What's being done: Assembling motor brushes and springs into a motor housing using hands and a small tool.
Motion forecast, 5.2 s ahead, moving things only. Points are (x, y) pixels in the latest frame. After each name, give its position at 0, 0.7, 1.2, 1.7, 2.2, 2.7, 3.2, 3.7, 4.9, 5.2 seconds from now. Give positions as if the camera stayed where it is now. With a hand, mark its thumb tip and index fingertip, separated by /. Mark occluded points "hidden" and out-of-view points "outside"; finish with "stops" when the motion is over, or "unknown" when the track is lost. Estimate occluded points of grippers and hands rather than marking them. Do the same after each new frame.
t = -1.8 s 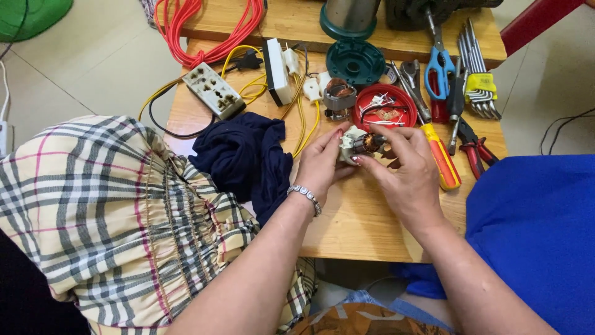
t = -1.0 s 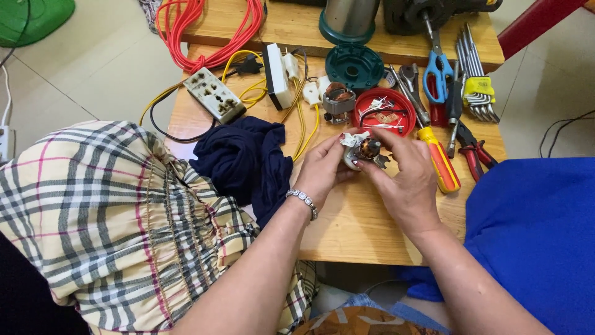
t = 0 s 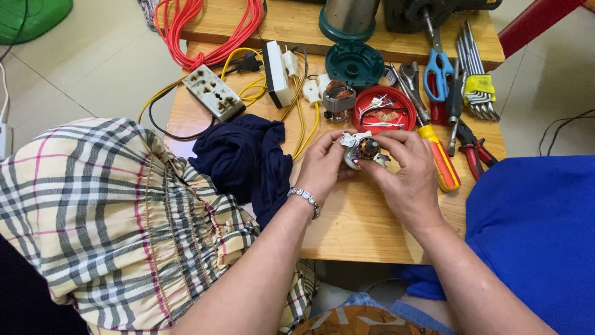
motor rotor with white plastic housing: (362, 149) (361, 147) (354, 141) (351, 137) (352, 136) (352, 137) (352, 136) (348, 135) (339, 135) (335, 136)
round red plastic dish: (385, 110) (385, 110) (385, 110) (385, 110) (385, 110) (385, 110) (385, 110) (385, 110) (381, 121) (381, 126)
left hand: (343, 137)/(353, 131) (342, 137)/(350, 131) (332, 135)/(338, 128) (333, 137)/(332, 126) (331, 135)/(333, 124) (333, 132)/(338, 121) (334, 135)/(337, 119) (330, 135)/(332, 118) (323, 132)/(322, 122) (318, 140)/(315, 126)
right hand: (360, 162)/(369, 139) (358, 158)/(372, 140) (354, 162)/(374, 130) (358, 159)/(371, 149) (361, 157)/(370, 148) (363, 157)/(371, 149) (362, 156)/(367, 149) (361, 154)/(365, 147) (367, 154)/(363, 144) (382, 146)/(378, 138)

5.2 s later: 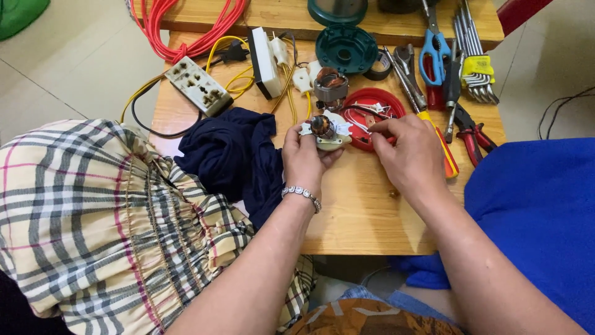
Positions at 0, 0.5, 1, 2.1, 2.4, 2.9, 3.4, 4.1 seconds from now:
motor rotor with white plastic housing: (326, 130) (326, 130) (329, 129) (333, 130) (333, 132) (342, 135) (339, 130) (346, 131)
left hand: (309, 134)/(306, 120) (309, 136)/(307, 120) (311, 135)/(309, 121) (313, 136)/(310, 123) (313, 136)/(311, 124) (323, 136)/(330, 121) (320, 133)/(321, 121) (334, 138)/(327, 116)
right hand: (374, 139)/(371, 131) (401, 136)/(393, 126) (407, 137)/(385, 131) (402, 126)/(377, 119) (412, 124)/(395, 111) (402, 129)/(403, 127) stops

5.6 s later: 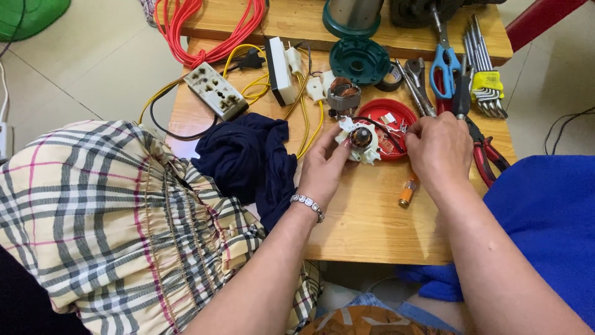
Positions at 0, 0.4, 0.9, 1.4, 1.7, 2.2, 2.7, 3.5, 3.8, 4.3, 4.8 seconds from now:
motor rotor with white plastic housing: (359, 140) (352, 134) (358, 137) (357, 136) (357, 135) (353, 132) (355, 132) (341, 130) (340, 129) (347, 132) (348, 132)
left hand: (345, 144)/(342, 127) (337, 135)/(336, 125) (345, 137)/(343, 117) (342, 138)/(341, 115) (341, 136)/(342, 113) (341, 134)/(340, 113) (340, 135)/(339, 113) (330, 134)/(323, 115) (330, 133)/(323, 114) (331, 133)/(328, 115) (334, 132)/(331, 114)
right hand: (410, 136)/(412, 135) (422, 131)/(419, 130) (412, 134)/(413, 133) (407, 132)/(410, 132) (422, 128)/(418, 125) (417, 122)/(406, 120) (416, 124)/(402, 115) (409, 116)/(407, 114) (410, 118)/(410, 119) (411, 116)/(409, 112) (407, 117)/(406, 115)

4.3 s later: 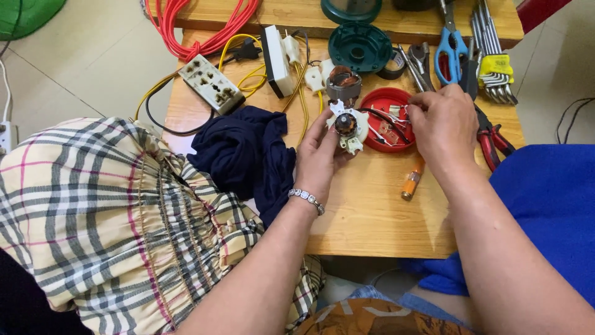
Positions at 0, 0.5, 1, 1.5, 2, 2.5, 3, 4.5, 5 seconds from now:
right hand: (413, 109)/(411, 105) (410, 110)/(409, 108) (376, 130)/(376, 123) (403, 122)/(400, 115) (386, 137)/(379, 130) (413, 125)/(409, 122) (425, 131)/(398, 125) (435, 130)/(419, 115) (422, 120)/(405, 112)

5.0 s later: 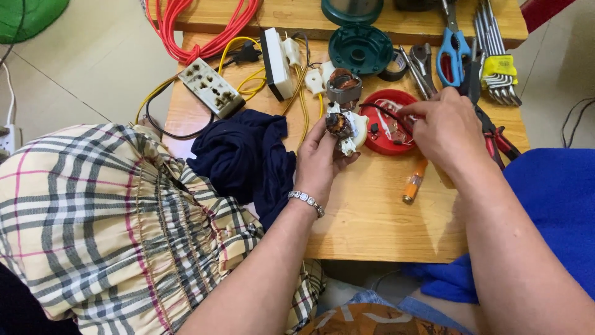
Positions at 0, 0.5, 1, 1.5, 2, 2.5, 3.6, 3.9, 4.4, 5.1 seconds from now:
motor rotor with white plastic housing: (345, 128) (345, 126) (346, 126) (345, 127) (346, 127) (345, 126) (345, 127) (346, 128) (355, 131) (363, 132)
left hand: (334, 131)/(332, 113) (334, 129)/(336, 113) (335, 128)/(337, 114) (334, 129)/(336, 114) (334, 129)/(336, 113) (333, 130)/(335, 113) (333, 129)/(334, 113) (333, 129)/(336, 115) (343, 134)/(340, 108) (353, 134)/(349, 106)
right hand: (423, 122)/(405, 113) (443, 117)/(425, 112) (442, 118)/(424, 116) (437, 116)/(422, 110) (430, 117)/(426, 112) (433, 123)/(417, 120) (425, 126)/(425, 128) (424, 126)/(423, 129) (412, 122)/(407, 122) (386, 121)/(385, 116)

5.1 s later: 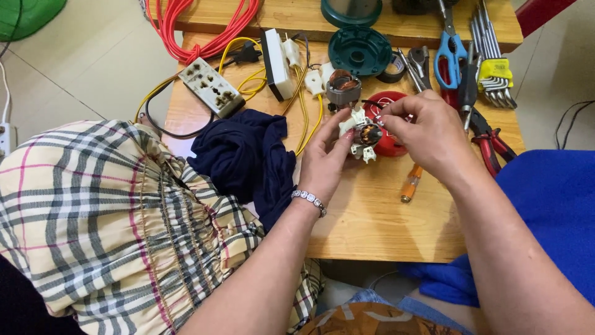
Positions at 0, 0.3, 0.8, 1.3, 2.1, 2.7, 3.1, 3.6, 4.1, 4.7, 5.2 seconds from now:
right hand: (387, 123)/(386, 117) (384, 122)/(384, 117) (386, 124)/(386, 117) (392, 124)/(385, 118) (387, 122)/(383, 117) (395, 116)/(392, 107) (390, 115)/(386, 105) (380, 122)/(381, 111) (380, 127)/(380, 114) (375, 126)/(374, 113) (377, 119)/(379, 110)

